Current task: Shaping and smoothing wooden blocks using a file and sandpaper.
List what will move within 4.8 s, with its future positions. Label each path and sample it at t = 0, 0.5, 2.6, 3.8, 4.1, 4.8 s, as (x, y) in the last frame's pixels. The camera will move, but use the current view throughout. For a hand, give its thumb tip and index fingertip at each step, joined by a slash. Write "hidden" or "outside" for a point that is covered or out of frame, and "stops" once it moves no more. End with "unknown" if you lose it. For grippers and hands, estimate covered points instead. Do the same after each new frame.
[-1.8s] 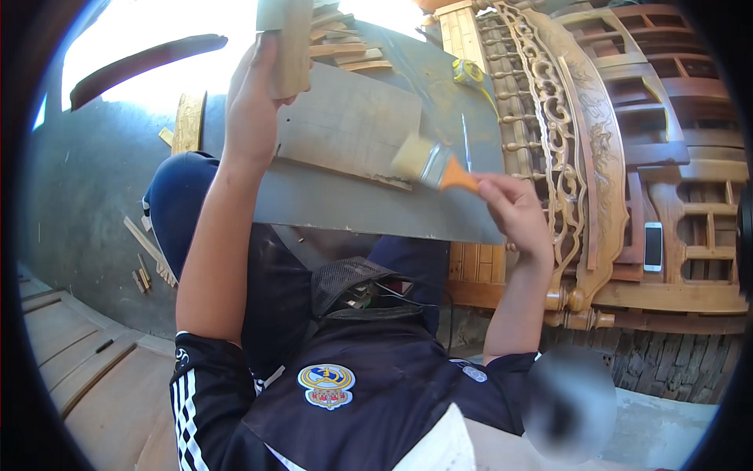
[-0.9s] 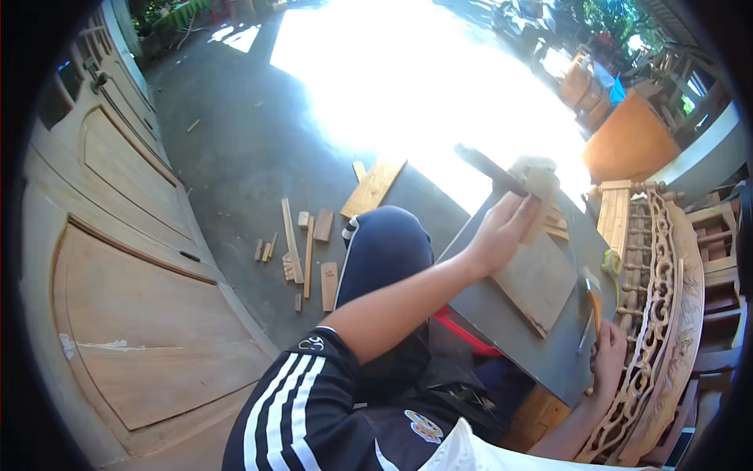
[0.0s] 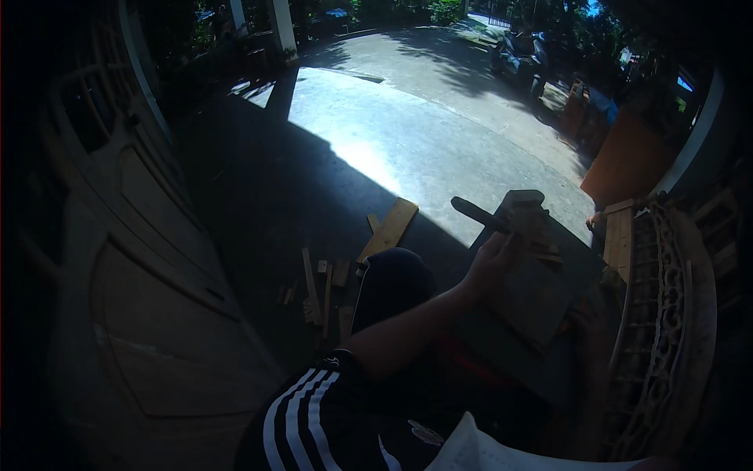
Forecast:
orange-handled paintbrush: (598, 318) (599, 315) (534, 236) (561, 284) (581, 292) (580, 388)
shaped light wooden block: (526, 230) (499, 231) (469, 190) (464, 192) (470, 194) (469, 204)
thin file with dark wooden handle: (500, 225) (472, 220) (453, 176) (446, 171) (451, 172) (439, 184)
left hand: (513, 233)/(519, 246) (499, 252)/(504, 229) (457, 186)/(466, 199) (456, 184)/(465, 202) (461, 186)/(469, 206) (462, 195)/(470, 204)
right hand: (578, 327)/(574, 313) (593, 318)/(603, 314) (514, 246)/(517, 244) (561, 278)/(558, 274) (580, 286)/(581, 280) (597, 371)/(618, 358)

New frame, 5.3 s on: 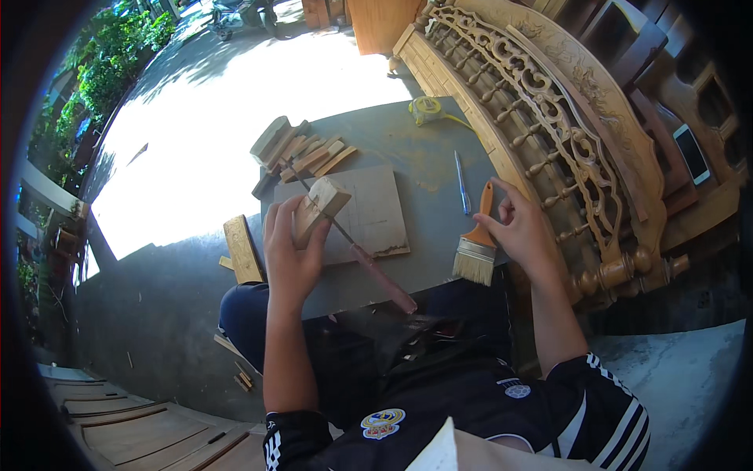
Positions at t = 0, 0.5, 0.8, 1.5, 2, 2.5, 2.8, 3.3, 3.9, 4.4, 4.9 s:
shaped light wooden block: (318, 210) (350, 214) (345, 208) (355, 209) (363, 210) (360, 211) (385, 212) (347, 225) (345, 203) (342, 199) (332, 192)
thin file with dark wooden handle: (353, 246) (388, 240) (394, 242) (395, 242) (402, 244) (421, 261) (423, 250) (383, 256) (382, 237) (412, 247) (410, 242)
left hand: (322, 220)/(306, 193) (357, 226)/(336, 209) (354, 221)/(332, 206) (360, 222)/(338, 206) (367, 223)/(347, 206) (366, 222)/(347, 205) (385, 225)/(367, 205) (351, 240)/(330, 229) (347, 225)/(322, 212) (346, 220)/(324, 209) (340, 214)/(315, 205)
right hand: (473, 219)/(489, 187) (401, 270)/(399, 245) (416, 266)/(411, 248) (413, 268)/(410, 249) (427, 270)/(420, 248) (442, 284)/(438, 264) (437, 275)/(435, 257) (408, 278)/(404, 261) (403, 258)/(395, 242) (437, 269)/(428, 253) (441, 264)/(433, 249)

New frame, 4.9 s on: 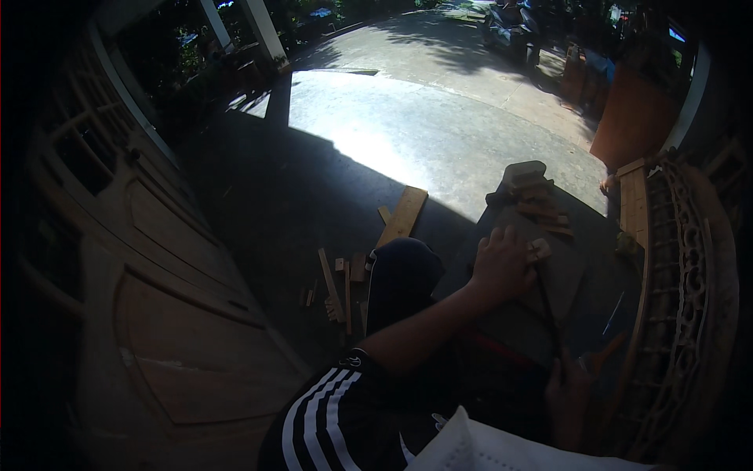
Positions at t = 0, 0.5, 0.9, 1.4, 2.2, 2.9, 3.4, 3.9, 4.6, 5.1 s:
shaped light wooden block: (535, 251) (516, 249) (520, 249) (523, 259) (509, 246) (535, 247) (555, 276) (551, 283) (515, 265) (521, 256)
thin file with dark wooden handle: (552, 330) (531, 314) (535, 314) (529, 299) (531, 327) (553, 327) (554, 335) (551, 319) (521, 301) (537, 336)
left hand: (527, 270)/(517, 248) (509, 268)/(500, 245) (513, 268)/(505, 245) (515, 277)/(509, 253) (504, 265)/(497, 244) (523, 268)/(533, 246) (540, 296)/(544, 269) (539, 303)/(541, 273) (511, 283)/(517, 253) (514, 272)/(521, 250)
right hand: (556, 361)/(560, 347) (534, 340)/(541, 321) (530, 344)/(546, 326) (519, 324)/(531, 310) (532, 357)/(538, 346) (555, 356)/(559, 345) (557, 361)/(562, 352) (550, 342)/(555, 332) (524, 324)/(528, 313) (538, 363)/(542, 355)

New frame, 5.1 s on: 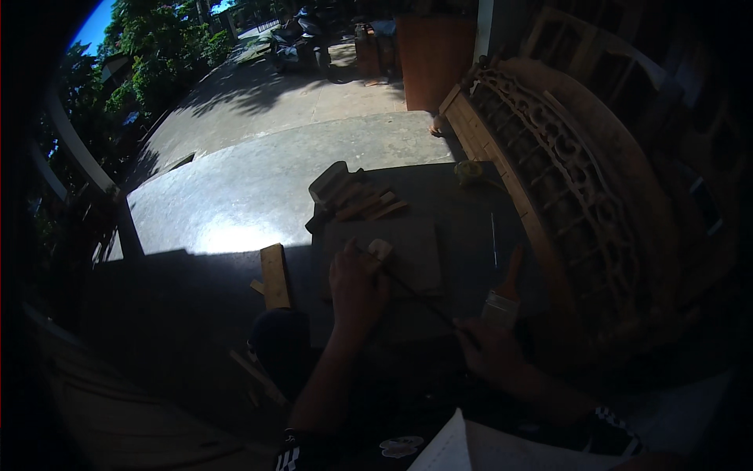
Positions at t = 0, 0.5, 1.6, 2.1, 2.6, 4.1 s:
shaped light wooden block: (375, 256) (376, 248) (394, 241) (386, 241) (413, 252) (393, 246)
thin file with dark wooden handle: (438, 312) (439, 296) (441, 284) (433, 283) (436, 284) (436, 277)
left hand: (379, 273)/(371, 251) (381, 271)/(357, 241) (393, 261)/(377, 240) (391, 261)/(371, 243) (407, 269)/(388, 249) (399, 265)/(379, 254)
right hand: (457, 333)/(455, 324) (465, 320)/(466, 311) (463, 305)/(463, 295) (453, 301)/(453, 293) (456, 303)/(455, 295) (455, 292)/(454, 284)

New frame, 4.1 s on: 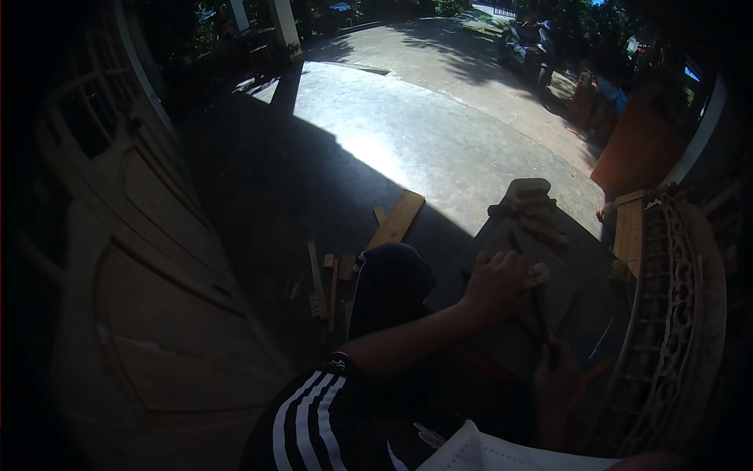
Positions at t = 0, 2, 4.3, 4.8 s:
shaped light wooden block: (534, 276) (530, 299) hidden (514, 314)
thin file with dark wooden handle: (542, 326) (534, 329) (551, 382) (551, 382)
left hand: (525, 294)/(520, 274) (533, 311)/(531, 282) unknown
right hand: (546, 349)/(549, 342) (533, 352)/(540, 344) (548, 362)/(556, 359) (548, 361)/(556, 359)

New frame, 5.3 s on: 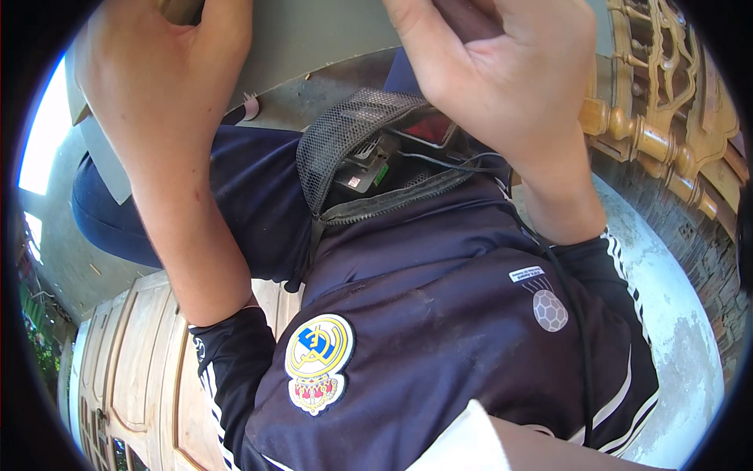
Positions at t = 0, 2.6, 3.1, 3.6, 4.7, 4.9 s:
thin file with dark wooden handle: (464, 16) outside (489, 20) (465, 35) (495, 40) outside
right hand: outside outside (475, 15)/(474, 2) (463, 41)/(481, 28) (528, 61)/(536, 57) outside

